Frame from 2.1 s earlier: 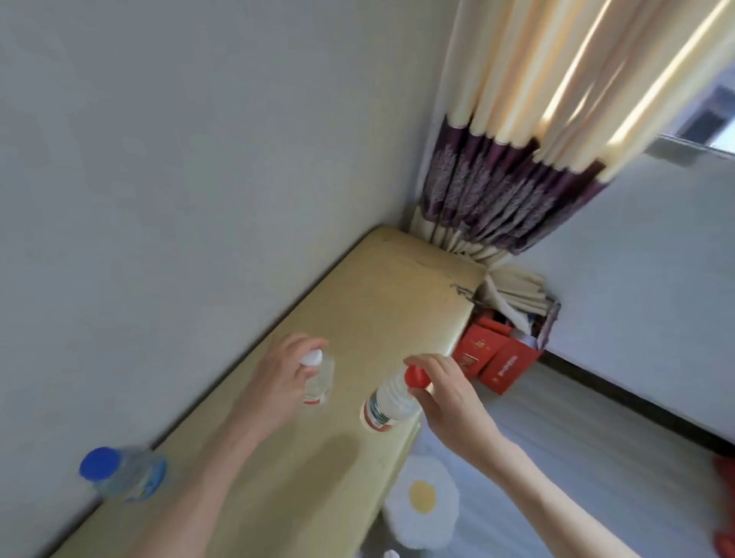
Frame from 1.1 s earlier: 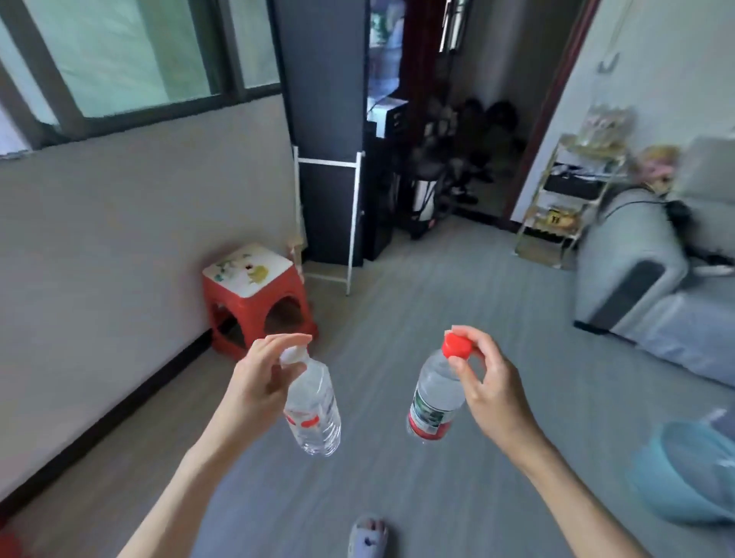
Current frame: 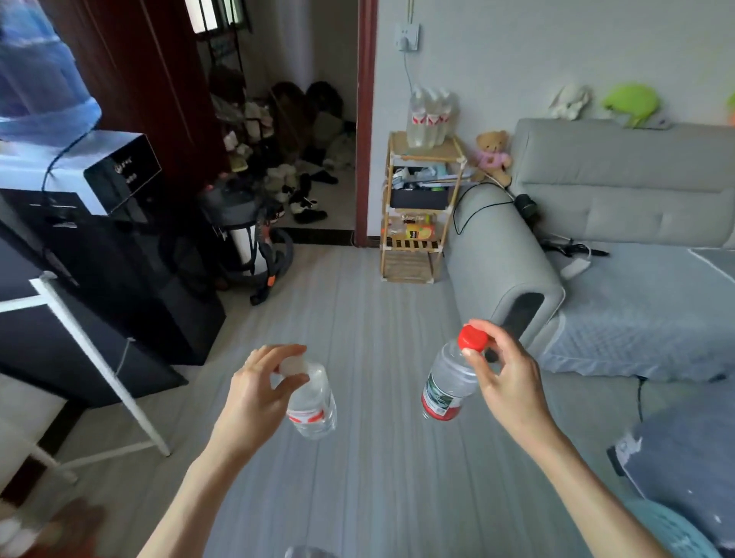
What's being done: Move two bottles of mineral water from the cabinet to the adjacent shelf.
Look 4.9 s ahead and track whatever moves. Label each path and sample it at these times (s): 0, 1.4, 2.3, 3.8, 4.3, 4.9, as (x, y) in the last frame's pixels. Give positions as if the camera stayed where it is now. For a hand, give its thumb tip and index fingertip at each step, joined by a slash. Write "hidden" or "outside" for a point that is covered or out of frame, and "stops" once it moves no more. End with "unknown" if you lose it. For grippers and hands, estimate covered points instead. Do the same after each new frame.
clear water bottle with white cap: (309, 400) (420, 144) (448, 117) stops
water bottle with red cap: (451, 376) (464, 132) (471, 108) (464, 104) (453, 105) (432, 106)
left hand: (301, 378)/(307, 351) (424, 119)/(427, 112) (456, 97)/(457, 94) (453, 97)/(455, 95) (457, 92)/(457, 91) (430, 101)/(433, 96)
right hand: (462, 349)/(466, 325) (469, 122)/(471, 112) (475, 103)/(476, 96) (463, 100)/(466, 93) (458, 103)/(459, 97) (449, 97)/(449, 94)

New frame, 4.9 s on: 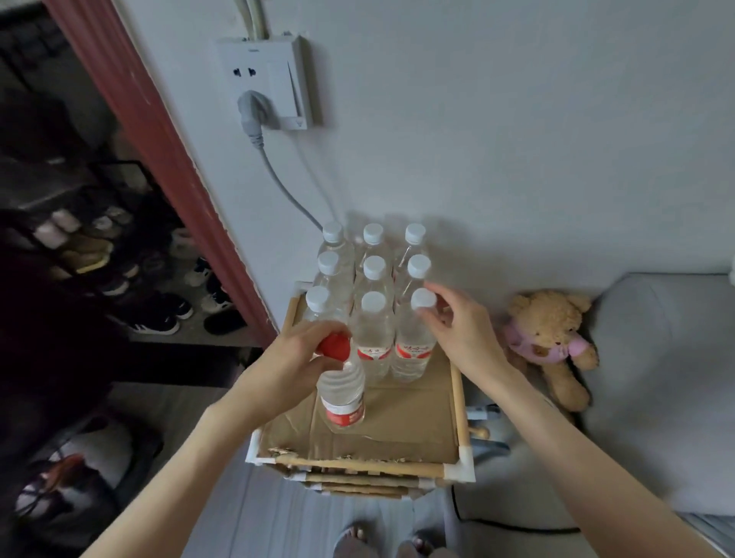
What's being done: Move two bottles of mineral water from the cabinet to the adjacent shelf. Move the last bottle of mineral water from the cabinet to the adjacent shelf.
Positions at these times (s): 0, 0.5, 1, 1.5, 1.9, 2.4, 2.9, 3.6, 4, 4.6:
water bottle with red cap: (341, 385) (320, 376) (321, 372) (315, 370) (322, 373) (316, 372) stops
left hand: (339, 357)/(351, 331) (320, 358)/(323, 312) (342, 407)/(307, 388) (346, 407)/(314, 386) (340, 402)/(319, 383) (338, 402)/(318, 375) (335, 406)/(316, 374) (335, 412)/(318, 376) (316, 449)/(283, 409) outside
right hand: (417, 308)/(422, 282) (414, 347)/(440, 309) (394, 369)/(414, 359) (395, 371)/(415, 353) (392, 368)/(414, 352) (397, 370)/(410, 356) (397, 369)/(413, 352) (391, 369)/(419, 348) (396, 422)/(422, 382) outside

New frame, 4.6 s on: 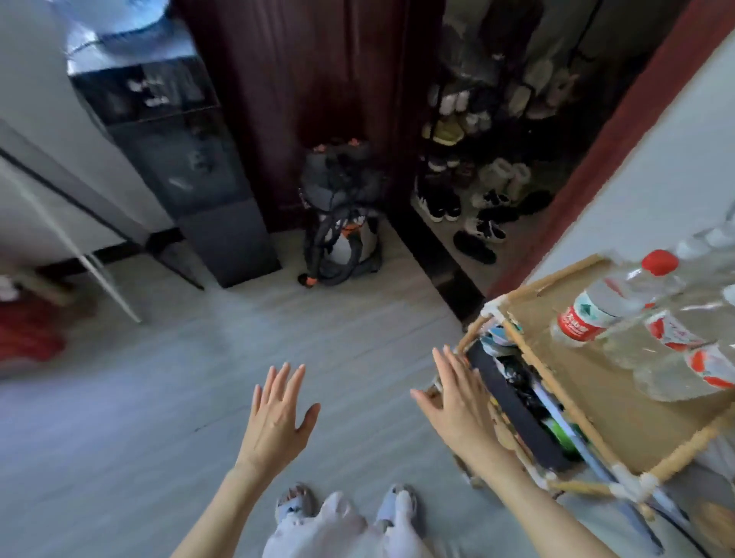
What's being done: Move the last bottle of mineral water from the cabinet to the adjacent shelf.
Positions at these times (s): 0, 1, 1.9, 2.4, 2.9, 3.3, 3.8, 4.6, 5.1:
left hand: (316, 403)/(300, 366) outside unknown
right hand: (412, 385)/(433, 356) outside unknown

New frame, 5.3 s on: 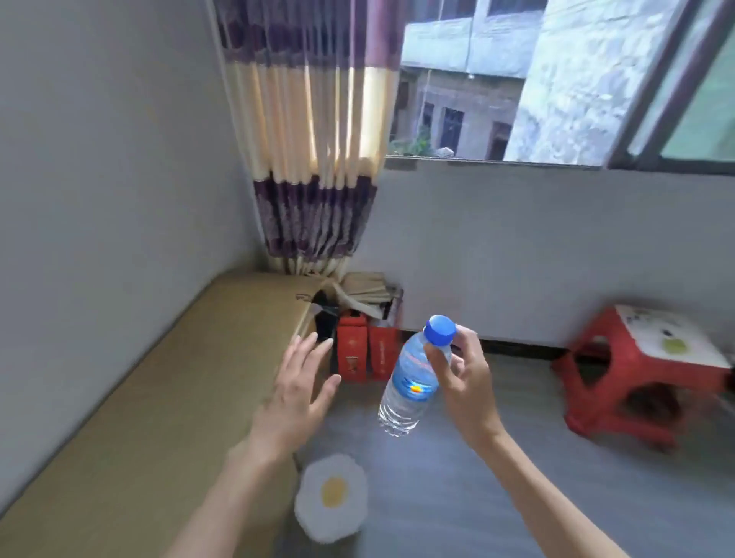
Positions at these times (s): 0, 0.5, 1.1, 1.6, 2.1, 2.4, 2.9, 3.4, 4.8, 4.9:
water bottle with blue cap: (413, 379) outside outside hidden hidden hidden hidden hidden hidden hidden
left hand: (338, 376)/(331, 337) outside outside outside unknown
right hand: (424, 344)/(429, 329) outside unknown

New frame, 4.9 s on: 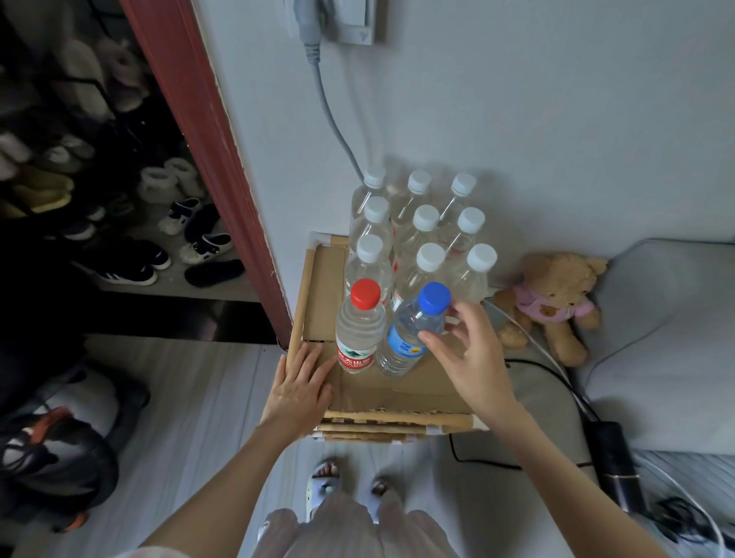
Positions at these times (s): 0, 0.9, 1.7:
left hand: (328, 383)/(329, 357) (344, 364)/(335, 346) (354, 375)/(338, 352)
right hand: (418, 332)/(437, 303) (393, 371)/(402, 344) (392, 373)/(406, 341)

